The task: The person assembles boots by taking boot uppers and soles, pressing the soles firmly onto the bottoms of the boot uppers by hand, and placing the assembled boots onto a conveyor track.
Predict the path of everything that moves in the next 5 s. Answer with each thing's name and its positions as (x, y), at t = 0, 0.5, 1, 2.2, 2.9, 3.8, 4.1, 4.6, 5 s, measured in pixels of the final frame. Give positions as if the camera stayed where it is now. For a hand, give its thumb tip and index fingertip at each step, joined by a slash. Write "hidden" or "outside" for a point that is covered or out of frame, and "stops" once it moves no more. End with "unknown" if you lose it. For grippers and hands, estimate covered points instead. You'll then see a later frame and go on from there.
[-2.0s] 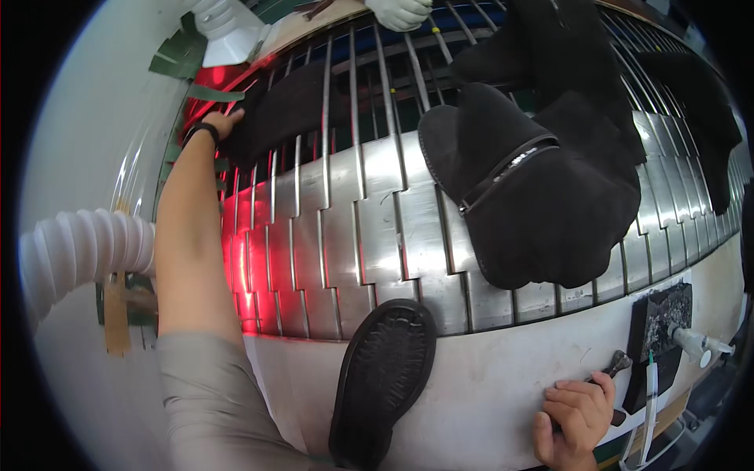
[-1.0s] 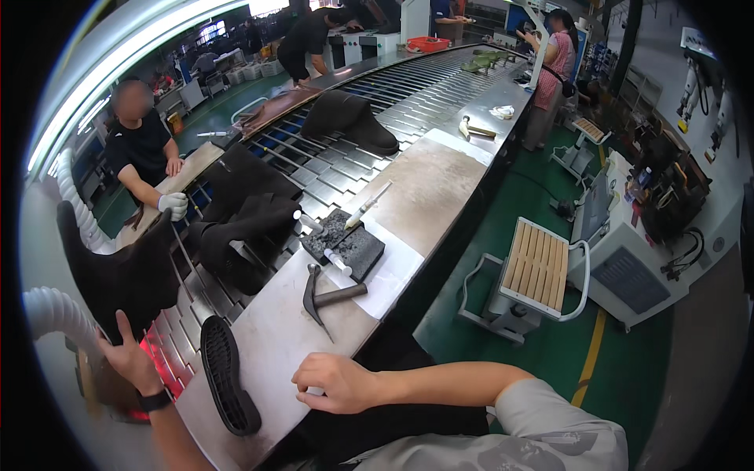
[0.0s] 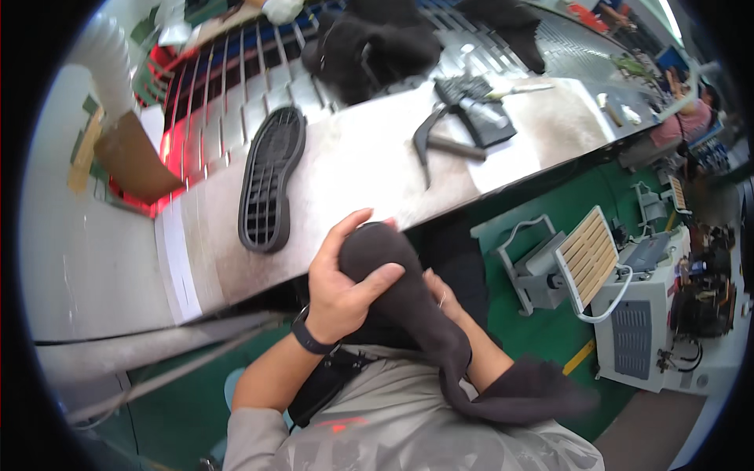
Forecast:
black suede boot upper: (426, 324) (446, 322) (464, 296) (451, 300) (421, 355) (403, 348) (403, 347) (391, 337) (389, 332)
black rubber boot sole: (271, 177) (271, 177) (261, 182) (358, 293) (352, 273) (367, 280) (369, 279) (375, 262) (381, 250)
left hand: (400, 268)/(364, 204) (416, 265)/(392, 207) (268, 91)/(271, 90) (267, 249)/(347, 219) (319, 372)/(360, 214) (344, 363)/(368, 230) (345, 358)/(369, 232) (368, 315)/(382, 218) (382, 290)/(389, 217)
right hand: (420, 271)/(388, 281) (415, 267)/(388, 270) (447, 291)/(424, 304) (450, 279)/(418, 286) (404, 324)/(386, 336) (402, 325)/(387, 335) (400, 331)/(383, 343) (356, 372)/(369, 402) (316, 353)/(320, 380)

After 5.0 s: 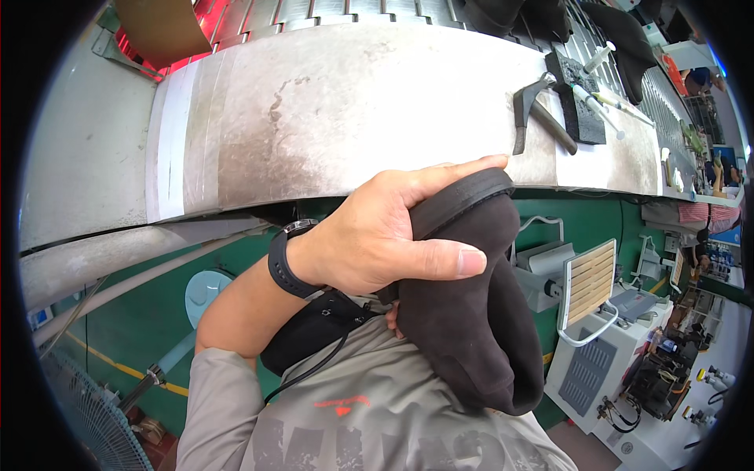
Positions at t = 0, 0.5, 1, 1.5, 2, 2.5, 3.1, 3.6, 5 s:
black suede boot upper: (459, 318) (470, 311) (487, 298) (477, 301) (477, 297) (476, 295) (524, 291) (510, 294) (459, 225)
black rubber boot sole: (454, 200) (460, 196) (471, 197) (468, 197) (483, 169) (485, 149) (486, 208) (476, 222) (560, 70)
left hand: (483, 267)/(491, 168) (476, 241)/(499, 155) (465, 233)/(499, 155) (455, 222)/(490, 150) (474, 239)/(478, 149) (489, 218)/(482, 117) (476, 264)/(481, 147) (459, 251)/(487, 172) (549, 149)/outside
right hand: (341, 313)/(335, 349) (263, 264)/(247, 306) (343, 204)/(319, 228) (342, 191)/(324, 205) (381, 182)/(362, 192) (441, 307)/(439, 278) (503, 295)/(464, 297) (477, 283)/(436, 311) (509, 190)/(497, 161)

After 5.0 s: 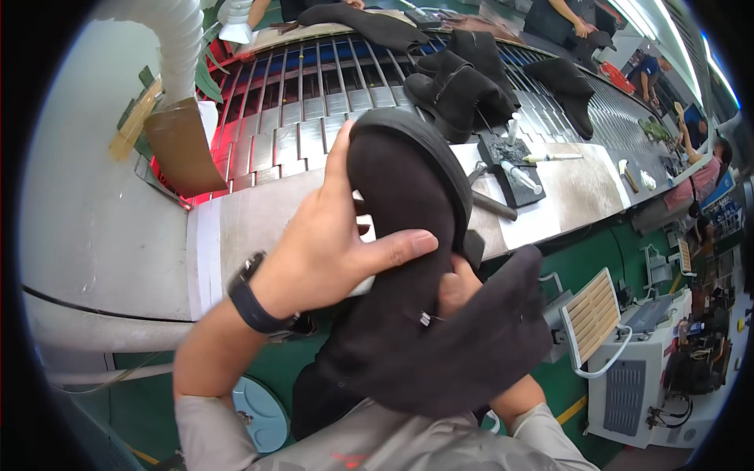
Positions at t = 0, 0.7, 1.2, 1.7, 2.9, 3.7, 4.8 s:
black suede boot upper: (406, 300) (388, 193) (381, 178) (379, 175) (358, 173) (346, 188) (340, 181)
black rubber boot sole: (450, 177) (422, 143) (417, 126) (409, 127) (387, 162) (371, 161) (365, 155)
left hand: (428, 243)/(357, 122) (403, 210)/(365, 136) (399, 213)/(357, 132) (402, 210)/(351, 135) (378, 194)/(336, 130) (369, 207)/(328, 127) (368, 224)/(320, 137)
right hand: (442, 269)/(441, 250) (410, 137)/(410, 88) (411, 130)/(381, 83) (402, 123)/(371, 82) (362, 137)/(363, 97) (352, 165)/(358, 97) (351, 29)/(308, 65)

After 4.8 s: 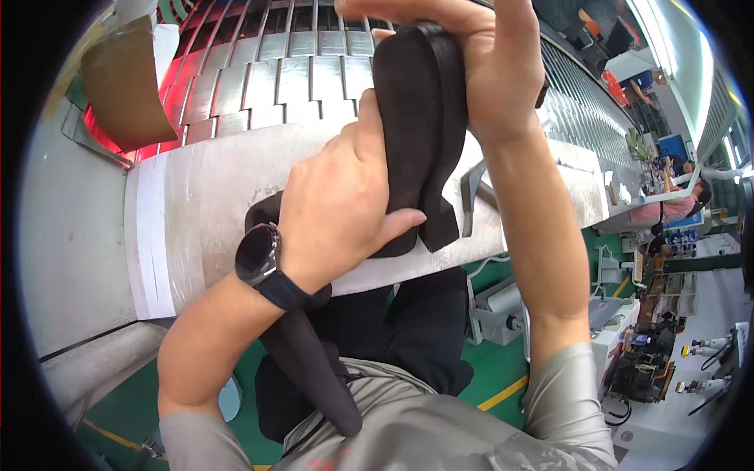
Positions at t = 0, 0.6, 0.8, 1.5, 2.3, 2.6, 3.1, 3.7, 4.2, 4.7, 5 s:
black suede boot upper: (403, 159) (423, 166) (435, 190) (305, 297) (323, 180) (325, 170) (320, 173) (284, 157) (280, 148) (291, 158) (300, 147)
black rubber boot sole: (449, 135) (462, 203) (461, 235) (400, 221) (445, 142) (426, 150) (424, 147) (377, 120) (374, 125) (383, 134) (383, 121)
left hand: (403, 209)/(372, 87) (415, 224)/(384, 105) (416, 238)/(389, 124) (281, 245)/(255, 150) (342, 126)/(335, 18) (404, 151)/(358, 61) (398, 139)/(352, 66) (323, 102)/(272, 65) (330, 87)/(278, 67) (317, 84)/(259, 87) (323, 80)/(268, 70)
right hand: outside (351, 27)/(368, 44) (380, 48)/(405, 15) (449, 329)/(477, 245) (524, 85)/(484, 57) (485, 45)/(431, 29) (390, 188)/(400, 148) (359, 199)/(393, 136) (363, 226)/(380, 163) (373, 231)/(394, 163) (371, 214)/(405, 142)

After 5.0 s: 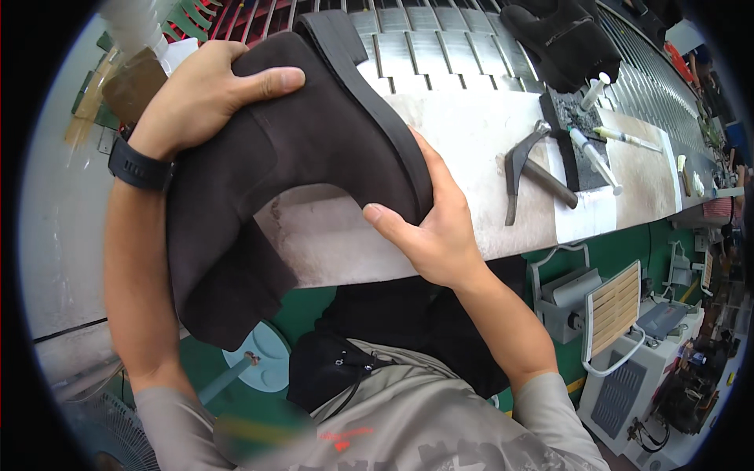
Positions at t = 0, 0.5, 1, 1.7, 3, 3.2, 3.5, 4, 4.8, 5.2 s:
black suede boot upper: (289, 147) (285, 173) (291, 170) (333, 177) (407, 137) (451, 172) (523, 252) (530, 325) (475, 311) (456, 287)
black rubber boot sole: (377, 106) (375, 116) (401, 108) (442, 119) (492, 146) (524, 165) (578, 184) (587, 284) (544, 289) (533, 258)
left hand: (297, 79)/(258, 77) (322, 110)/(253, 90) (336, 113)/(256, 69) (346, 127)/(289, 40) (407, 207)/(346, 65) (426, 257)/(377, 95) (464, 316)/(458, 147) (471, 351)/(497, 261) (464, 374)/(454, 336) (437, 350)/(470, 329)
right hand: (369, 209)/(413, 126) (374, 215)/(399, 141) (414, 154)/(410, 92) outside (482, 5)/(460, 16) (521, 54)/(502, 48) (594, 189)/(587, 156) (594, 302)/(602, 269) (514, 366)/(606, 218) (541, 349)/(592, 229)

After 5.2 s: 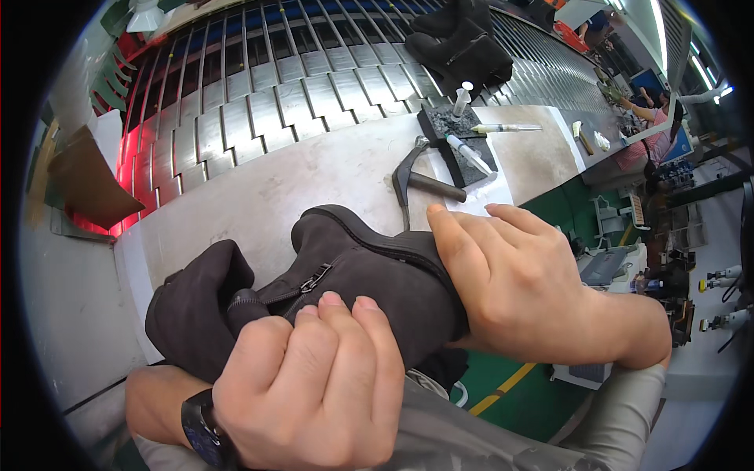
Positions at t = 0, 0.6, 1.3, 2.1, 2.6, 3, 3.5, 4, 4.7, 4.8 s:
black suede boot upper: (342, 277) (287, 278) (265, 274) (397, 284) (313, 288) (276, 294) (284, 253) (290, 253) (299, 236) (297, 238)
black rubber boot sole: (395, 241) (359, 240) (338, 232) (446, 285) (405, 283) (355, 271) (317, 221) (328, 214) (325, 201) (324, 202)
left hand: (340, 324)/(348, 297) (335, 335)/(335, 304) (339, 352)/(322, 300) (369, 357)/(315, 293) (341, 366)/(293, 309) (282, 341)/(284, 322) (297, 289)/(273, 234) (313, 285)/(266, 199) stops
right hand: (445, 314)/(442, 206) (423, 311)/(425, 231) (406, 336)/(412, 236) (696, 99)/(703, 87) (434, 270)/(391, 231) (382, 316)/(371, 224) (342, 263)/(341, 212) (360, 242)/(353, 217) (350, 243)/(352, 224) (350, 243)/(352, 224)

